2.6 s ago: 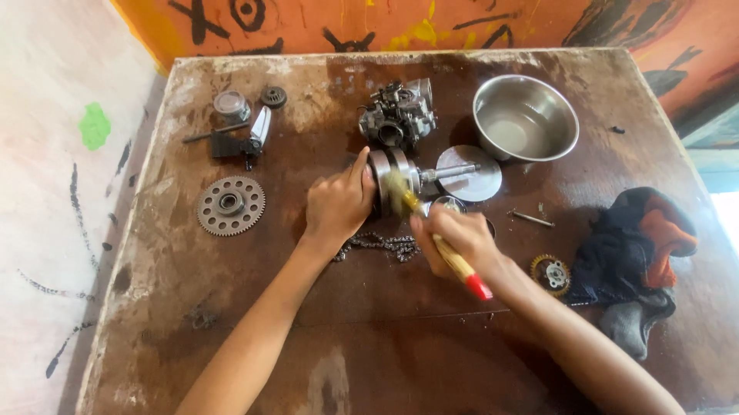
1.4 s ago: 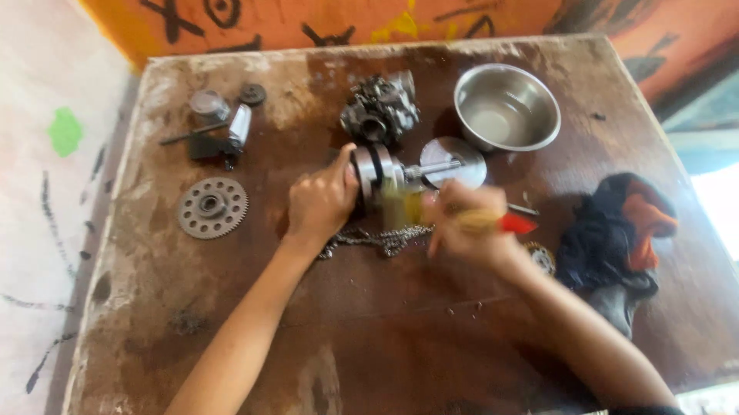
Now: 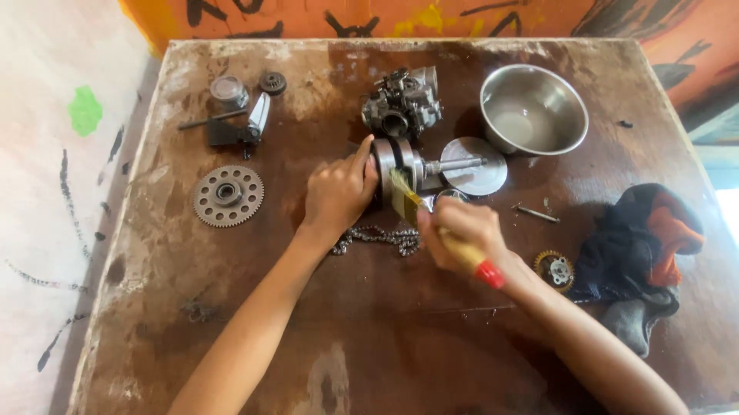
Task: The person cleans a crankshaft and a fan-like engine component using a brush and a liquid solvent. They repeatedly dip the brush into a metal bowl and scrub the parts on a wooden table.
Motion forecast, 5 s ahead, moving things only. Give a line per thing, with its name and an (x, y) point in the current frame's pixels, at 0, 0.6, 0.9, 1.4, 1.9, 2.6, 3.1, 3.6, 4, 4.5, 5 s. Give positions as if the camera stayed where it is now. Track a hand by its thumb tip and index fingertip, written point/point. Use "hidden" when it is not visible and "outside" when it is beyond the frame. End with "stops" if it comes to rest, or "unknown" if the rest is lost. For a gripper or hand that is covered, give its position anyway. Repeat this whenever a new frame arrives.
wooden paintbrush with red tip: (441, 231) (445, 225) (446, 231) (446, 229) (440, 227) (435, 232) (449, 215) (467, 224) (486, 226) (468, 204) (585, 116)
steel crankshaft: (400, 169) (396, 173) (396, 176) (395, 175) (398, 171) (398, 173) (399, 174) (400, 181) (406, 200) (403, 194) (401, 189)
left hand: (369, 163)/(370, 136) (367, 167)/(368, 139) (368, 168)/(368, 140) (368, 168)/(367, 139) (368, 165)/(367, 137) (369, 166)/(366, 137) (369, 164)/(369, 135) (374, 167)/(376, 141) (395, 259)/(396, 164) (397, 240)/(386, 149) (398, 234)/(396, 161)
right hand: (425, 205)/(444, 230) (423, 200)/(440, 228) (422, 207)/(439, 237) (425, 203)/(441, 231) (418, 207)/(438, 229) (419, 212)/(438, 233) (427, 207)/(441, 225) (439, 209)/(456, 227) (447, 207)/(465, 223) (447, 192)/(461, 205) (578, 88)/(591, 110)

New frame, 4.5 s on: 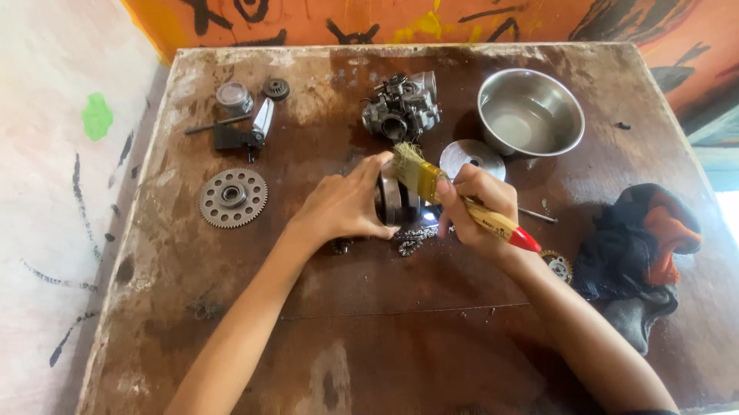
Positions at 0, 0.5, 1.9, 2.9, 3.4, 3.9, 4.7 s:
wooden paintbrush with red tip: (462, 201) (573, 117) (471, 216) (519, 158) (484, 185) (442, 127) (350, 34)
steel crankshaft: (401, 194) (400, 189) (399, 192) (396, 185) (401, 197) (349, 155) (295, 87)
left hand: (395, 238)/(384, 151) (397, 233)/(394, 162) (372, 181)/(379, 141) (367, 177)/(371, 139) (351, 224)/(386, 152) (308, 190)/(319, 120) (291, 122)/(253, 68)
right hand: (441, 189)/(456, 202) (565, 91)/(578, 111) (442, 194)/(461, 213) (490, 142)/(501, 152) (460, 208)/(445, 186) (406, 155)/(407, 138) (331, 56)/(311, 58)

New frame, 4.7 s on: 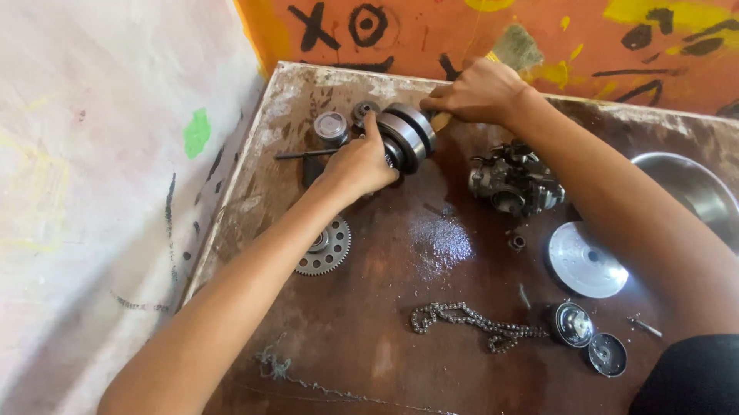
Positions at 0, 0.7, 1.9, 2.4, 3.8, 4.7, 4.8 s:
wooden paintbrush with red tip: (479, 83) (610, 93) outside (619, 301) (582, 334) (588, 342) (585, 338)
finned metal fan disc: (588, 259) (588, 259) (599, 262) (515, 273) (511, 274) (513, 281) (519, 282)
left hand: (392, 176)/(361, 107) (429, 173)/(456, 113) (638, 301)/(588, 236) (485, 255)/(539, 253) (479, 264)/(509, 232) (478, 269)/(516, 233) (483, 272)/(520, 235)
right hand: (449, 104)/(424, 99) (555, 120)/(542, 84) (736, 229)/outside (645, 293)/(633, 305) (589, 332)/(598, 342) stops

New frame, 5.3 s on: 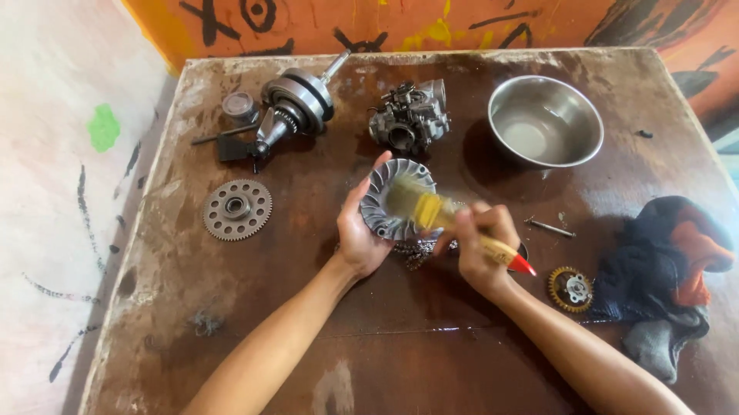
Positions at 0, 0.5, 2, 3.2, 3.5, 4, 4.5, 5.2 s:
wooden paintbrush with red tip: (456, 224) (454, 223) (456, 226) (448, 218) (438, 226) (434, 225) (439, 223) (447, 213)
left hand: (365, 177)/(394, 153) (362, 178)/(391, 160) (365, 176)/(398, 153) (358, 173)/(390, 146) stops
right hand: (454, 219)/(467, 225) (439, 215)/(458, 217) (443, 212)/(459, 217) (440, 205)/(454, 210) (439, 203)/(450, 214) (432, 207)/(447, 216) (434, 202)/(446, 211) (436, 198)/(447, 206)

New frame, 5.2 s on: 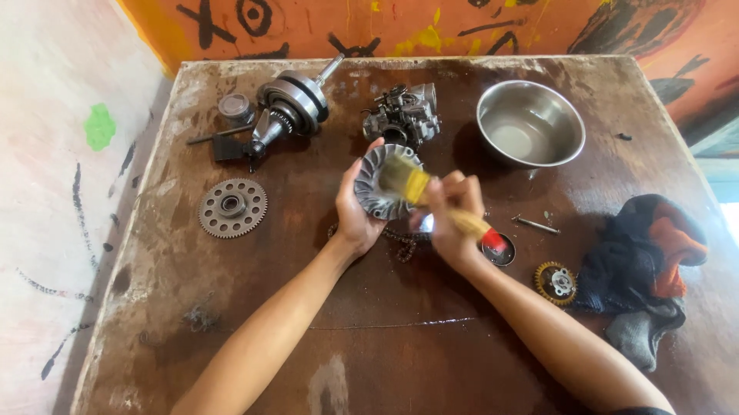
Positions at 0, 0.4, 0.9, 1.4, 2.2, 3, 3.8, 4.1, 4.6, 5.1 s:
wooden paintbrush with red tip: (439, 203) (439, 209) (437, 212) (432, 215) (435, 218) (441, 204) (441, 206) (446, 201) stops
finned metal fan disc: (388, 181) (385, 182) (383, 181) (382, 182) (383, 184) (382, 182) (373, 178) (376, 173) (373, 172) (377, 177)
left hand: (352, 161)/(382, 140) (353, 162)/(382, 140) (350, 164)/(377, 137) (348, 164)/(378, 138) (350, 164)/(382, 140) (348, 162)/(378, 136) (337, 164)/(363, 135) (336, 163)/(366, 138) (334, 163)/(362, 137) (339, 164)/(371, 138)

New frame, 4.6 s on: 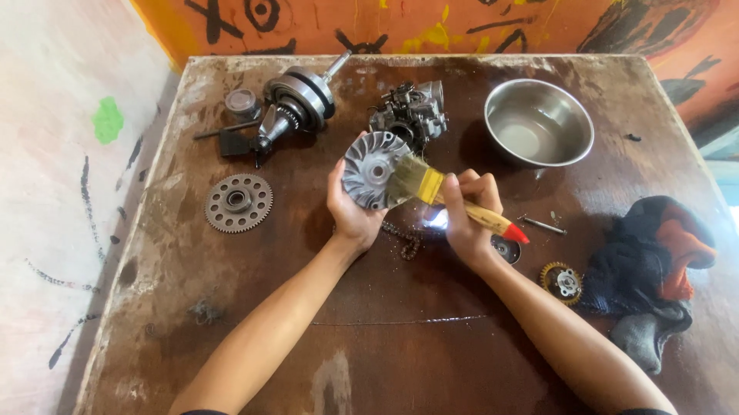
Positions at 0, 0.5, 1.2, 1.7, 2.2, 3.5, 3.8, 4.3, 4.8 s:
wooden paintbrush with red tip: (455, 201) (452, 201) (432, 215) stops
left hand: (338, 161)/(367, 135) (344, 162)/(376, 137) (348, 161)/(380, 139) (350, 161)/(385, 143) (351, 162)/(382, 140) (351, 161)/(377, 134) stops
right hand: (441, 189)/(452, 199) (435, 191)/(448, 198) (426, 195)/(441, 201) (429, 189)/(444, 194) (426, 192)/(440, 200) (425, 197)/(439, 201) (426, 200)/(439, 204) (428, 197)/(441, 204) (420, 198)/(431, 209)

